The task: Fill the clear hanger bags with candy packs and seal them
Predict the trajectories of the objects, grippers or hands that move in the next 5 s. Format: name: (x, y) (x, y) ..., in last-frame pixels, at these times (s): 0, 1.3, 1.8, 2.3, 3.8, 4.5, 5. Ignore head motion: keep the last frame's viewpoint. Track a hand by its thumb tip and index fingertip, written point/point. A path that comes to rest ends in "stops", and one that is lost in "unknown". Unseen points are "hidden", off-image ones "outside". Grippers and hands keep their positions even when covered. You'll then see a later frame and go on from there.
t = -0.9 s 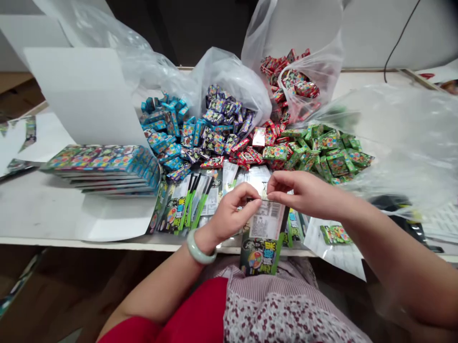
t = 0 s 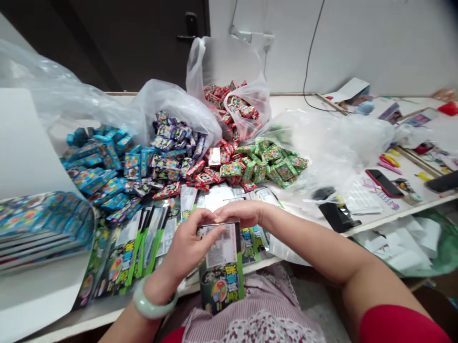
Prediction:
clear hanger bag with printed card: (220, 265) (168, 238) (205, 234) (207, 231) (177, 233) (177, 230) (186, 227)
green candy pack: hidden (215, 210) (238, 205) (236, 226) hidden hidden hidden
red candy pack: hidden hidden hidden hidden hidden (224, 199) (229, 215)
left hand: (221, 228)/(218, 222) (216, 215)/(220, 210) (211, 244)/(209, 210) (200, 251)/(204, 210) (178, 254)/(169, 215) (179, 251)/(170, 213) (185, 247)/(180, 209)
right hand: (213, 221)/(214, 228) (222, 223)/(219, 188) (237, 222)/(231, 193) (242, 237)/(227, 213) (198, 188)/(199, 179) (233, 200)/(237, 197) (232, 227)/(225, 202)

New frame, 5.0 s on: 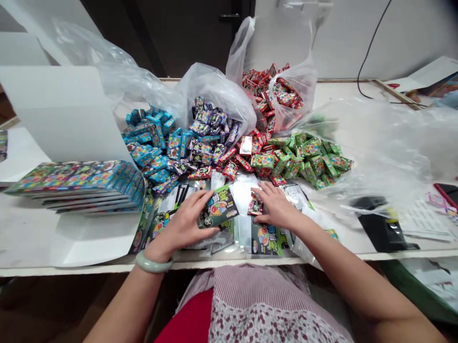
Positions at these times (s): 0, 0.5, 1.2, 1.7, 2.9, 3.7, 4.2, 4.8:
clear hanger bag with printed card: (218, 207) (221, 213) (201, 207) (186, 207) (206, 216) (201, 215) (188, 221) (169, 222)
left hand: (214, 225)/(214, 190) (218, 234)/(221, 195) (204, 229)/(199, 191) (191, 228)/(181, 193) (206, 235)/(204, 199) (206, 238)/(198, 199) (198, 241)/(189, 203) (185, 244)/(165, 205)
right hand: (257, 216)/(254, 191) (258, 222)/(240, 203) (232, 175)/(226, 169) (213, 160)/(218, 150) (251, 210)/(243, 187) (227, 214)/(213, 196) (207, 200)/(205, 186) (183, 144)/(177, 137)

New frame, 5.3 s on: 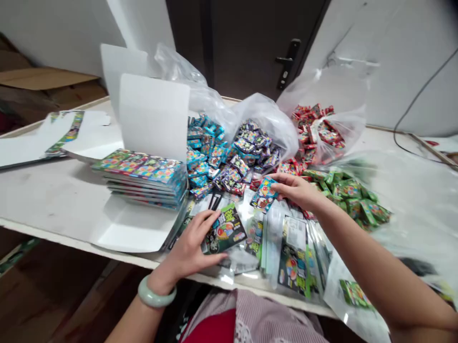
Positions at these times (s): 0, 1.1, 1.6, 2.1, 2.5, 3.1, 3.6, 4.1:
clear hanger bag with printed card: (225, 230) (270, 242) (273, 252) (277, 238) (292, 266) (285, 274) (293, 277) (292, 278)
blue candy pack: (264, 193) (311, 238) (307, 256) hidden hidden hidden hidden hidden
left hand: (221, 251)/(220, 212) (260, 261)/(272, 222) (263, 277)/(278, 233) (271, 261)/(276, 221) (280, 246)/(279, 225) (271, 255)/(273, 233) (283, 240)/(282, 228) (288, 242)/(286, 243)
right hand: (271, 187)/(267, 181) (313, 256)/(309, 216) (314, 279)/(294, 236) (299, 256)/(296, 230) (306, 247)/(296, 230) (305, 255)/(308, 235) (310, 246)/(307, 240) (299, 246)/(301, 249)

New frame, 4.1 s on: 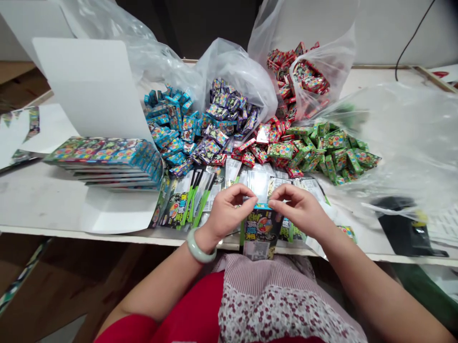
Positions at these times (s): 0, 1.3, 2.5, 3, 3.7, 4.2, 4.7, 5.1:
clear hanger bag with printed card: (261, 232) (268, 225) (265, 229) (266, 232) (69, 128) (106, 150) (100, 169) hidden
stack of filled candy bags: (106, 155) (106, 155) (106, 155) (106, 155) (106, 155) (106, 155) (102, 180) (98, 219)
left hand: (257, 200)/(256, 202) (253, 200)/(256, 199) (265, 205)/(262, 203) (266, 209)/(262, 200) (55, 154)/(62, 130) (52, 148)/(57, 138) (37, 174)/(58, 162) (35, 231)/(54, 208)
right hand: (268, 203)/(272, 205) (336, 205)/(331, 202) (270, 199)/(273, 204) (267, 203)/(267, 201) (201, 186)/(202, 185) (120, 151)/(142, 137) unknown

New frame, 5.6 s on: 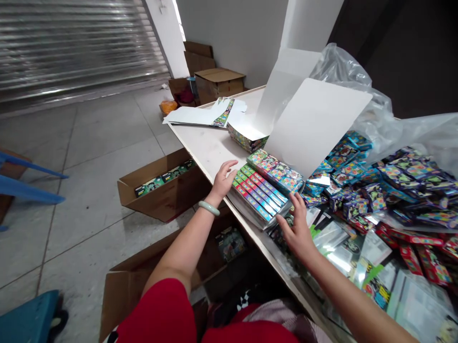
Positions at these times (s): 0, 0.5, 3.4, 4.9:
stack of filled candy bags: (259, 194) (259, 198) (295, 196) (295, 196)
stack of filled candy bags: (277, 171) (271, 167) (285, 154) (270, 168)
left hand: (238, 171)/(241, 163) (268, 190)/(267, 185) (275, 189)/(284, 181) (254, 161)/(255, 159)
right hand: (276, 215)/(284, 195) (282, 170)/(282, 167) (289, 159)/(291, 139) (280, 168)/(275, 155)

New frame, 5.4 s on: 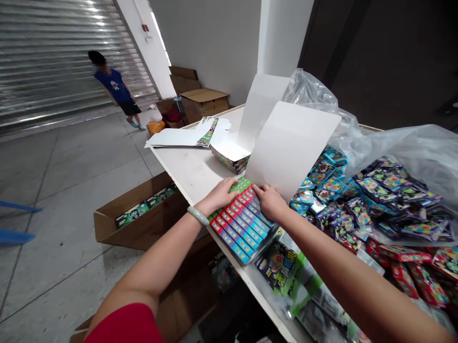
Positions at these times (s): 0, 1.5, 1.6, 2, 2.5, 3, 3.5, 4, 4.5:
right hand: (259, 196)/(253, 187) outside outside outside unknown

